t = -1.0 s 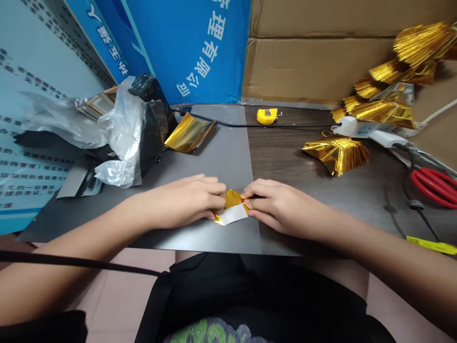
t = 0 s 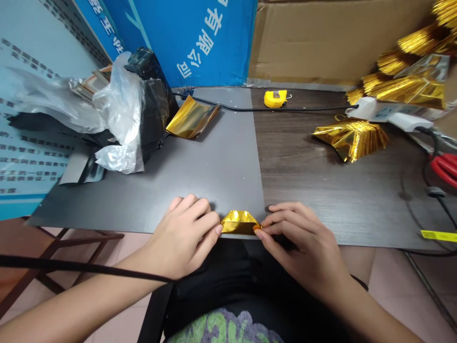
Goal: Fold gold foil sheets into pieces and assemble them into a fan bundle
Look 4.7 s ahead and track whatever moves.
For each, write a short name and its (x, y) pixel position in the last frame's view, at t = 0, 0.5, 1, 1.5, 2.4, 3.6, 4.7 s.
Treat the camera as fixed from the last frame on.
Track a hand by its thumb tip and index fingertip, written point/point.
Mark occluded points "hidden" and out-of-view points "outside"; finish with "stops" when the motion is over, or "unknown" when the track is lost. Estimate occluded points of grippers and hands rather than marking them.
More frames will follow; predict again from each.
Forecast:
folded gold foil piece: (240, 223) (240, 224) (242, 222) (234, 221) (253, 116) (244, 141) (243, 151)
gold foil fan bundle: (352, 138) (352, 138) (352, 138) (352, 138) (352, 138) (352, 138) (277, 143)
left hand: (217, 226)/(212, 232) (219, 224)/(207, 232) (222, 224)/(205, 232) (213, 218)/(199, 223) (243, 111)/(237, 118) (246, 144)/(236, 147) (250, 152)/(243, 153)
right hand: (262, 227)/(263, 234) (265, 223)/(271, 233) (264, 224)/(266, 228) (242, 237)/(238, 213) (262, 116)/(261, 119) (266, 138)/(256, 124) (268, 160)/(272, 117)

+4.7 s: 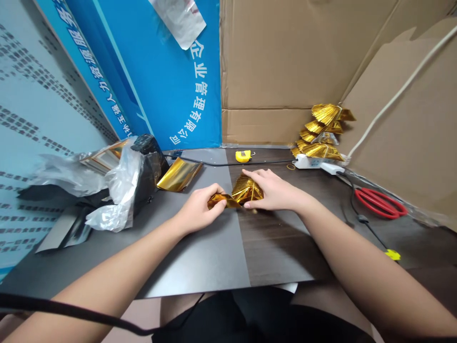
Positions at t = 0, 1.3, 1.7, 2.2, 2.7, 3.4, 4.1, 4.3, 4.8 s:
gold foil fan bundle: (248, 191) (238, 197) (236, 196) stops
left hand: (227, 201)/(222, 202) (228, 211)/(224, 213) (226, 206)/(221, 213) (227, 206)/(221, 209) (230, 203)/(223, 205) (232, 203)/(224, 202) (230, 203)/(227, 204) stops
right hand: (245, 205)/(243, 172) (239, 209)/(229, 179) (238, 209)/(227, 180) (237, 206)/(227, 179) (235, 206)/(225, 183) stops

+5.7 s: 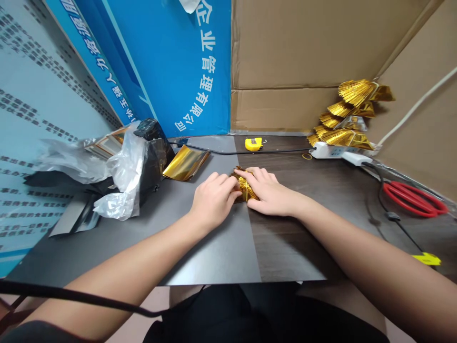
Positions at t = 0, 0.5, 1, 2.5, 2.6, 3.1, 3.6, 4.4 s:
gold foil fan bundle: (246, 188) (245, 187) (245, 188) (247, 186) (249, 186) (247, 187) (247, 187) (254, 173)
left hand: (237, 191)/(232, 191) (243, 190)/(236, 190) (238, 192)/(231, 193) (249, 199)/(239, 169) (250, 200)/(240, 171) (249, 198)/(239, 169) (249, 199)/(240, 170) (243, 183)/(234, 163)
right hand: (246, 199)/(235, 171) (246, 198)/(234, 172) (245, 197)/(234, 171) (246, 202)/(244, 163) (247, 203)/(248, 164) (246, 201)/(244, 165) (248, 200)/(244, 165) (250, 180)/(245, 170)

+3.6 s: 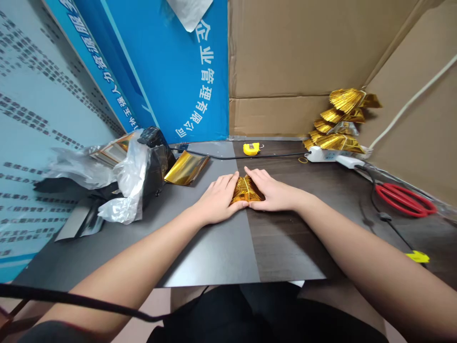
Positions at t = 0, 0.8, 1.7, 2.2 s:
gold foil fan bundle: (246, 191) (252, 178) (240, 183) (242, 182)
left hand: (248, 202)/(239, 174) (241, 187)/(233, 168) (235, 184)/(231, 190) (236, 185)/(232, 190)
right hand: (247, 204)/(243, 170) (248, 184)/(244, 174) (242, 188)/(232, 185) (241, 185)/(231, 184)

